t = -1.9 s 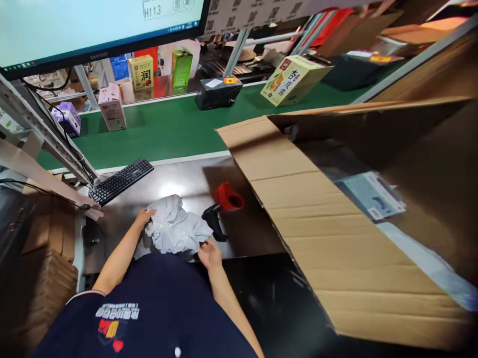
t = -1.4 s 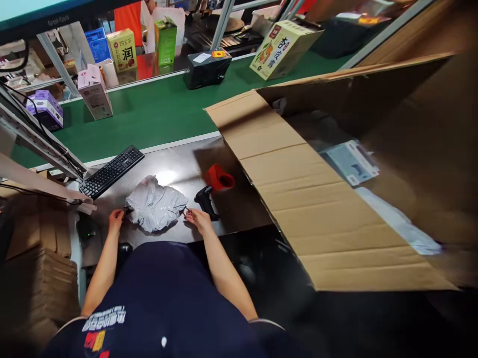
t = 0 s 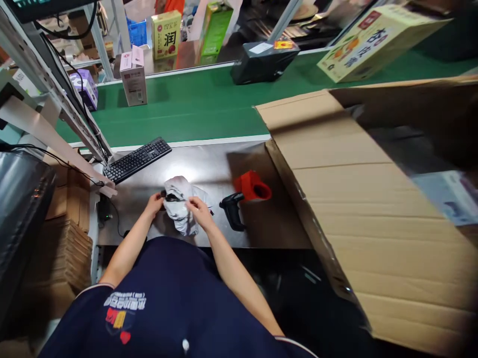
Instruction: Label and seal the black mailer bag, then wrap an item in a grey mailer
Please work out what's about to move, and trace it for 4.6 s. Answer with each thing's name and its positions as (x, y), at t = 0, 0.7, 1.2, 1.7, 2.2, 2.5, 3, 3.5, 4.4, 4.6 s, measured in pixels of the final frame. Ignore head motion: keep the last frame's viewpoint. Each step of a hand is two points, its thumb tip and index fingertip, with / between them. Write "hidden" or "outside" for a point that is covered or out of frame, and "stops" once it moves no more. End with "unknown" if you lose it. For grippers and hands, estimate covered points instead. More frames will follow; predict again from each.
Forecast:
crumpled grey mailer bag: (183, 205) (176, 204) (182, 192) (182, 201) (181, 205) (179, 203) (178, 201) (177, 201) (183, 193) (185, 192)
right hand: (184, 204)/(183, 202) (196, 195)/(202, 192) (210, 194)/(203, 193) (199, 216)/(209, 204) (200, 219)/(200, 205) (186, 213)/(187, 197) (194, 211)/(204, 197) (187, 207)/(189, 194) (185, 217)/(185, 208) (183, 214)/(182, 208)

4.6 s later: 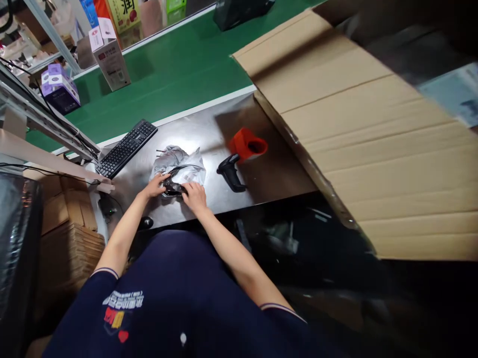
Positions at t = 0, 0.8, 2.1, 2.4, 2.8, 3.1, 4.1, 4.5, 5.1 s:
crumpled grey mailer bag: (178, 171) (178, 169) (176, 167) (175, 179) (175, 180) (175, 180) (172, 182) (173, 182) (176, 175)
left hand: (164, 189)/(169, 175) (170, 188)/(171, 171) (170, 179)/(178, 176) (171, 176)/(173, 172) (163, 169)/(161, 162) unknown
right hand: (181, 192)/(179, 187) (192, 170)/(192, 173) (193, 177)/(188, 172) (184, 203)/(184, 203) (183, 169)/(180, 165) (186, 173)/(184, 164) (198, 183)/(194, 176) (197, 180)/(196, 179) (183, 198)/(194, 180)

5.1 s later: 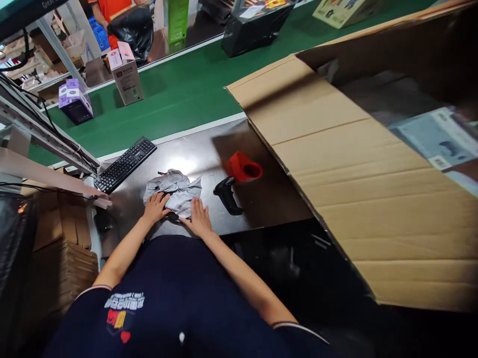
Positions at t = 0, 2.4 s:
black handheld barcode scanner: (227, 195) (212, 207)
right hand: (180, 217)/(191, 200) (202, 208)/(204, 214)

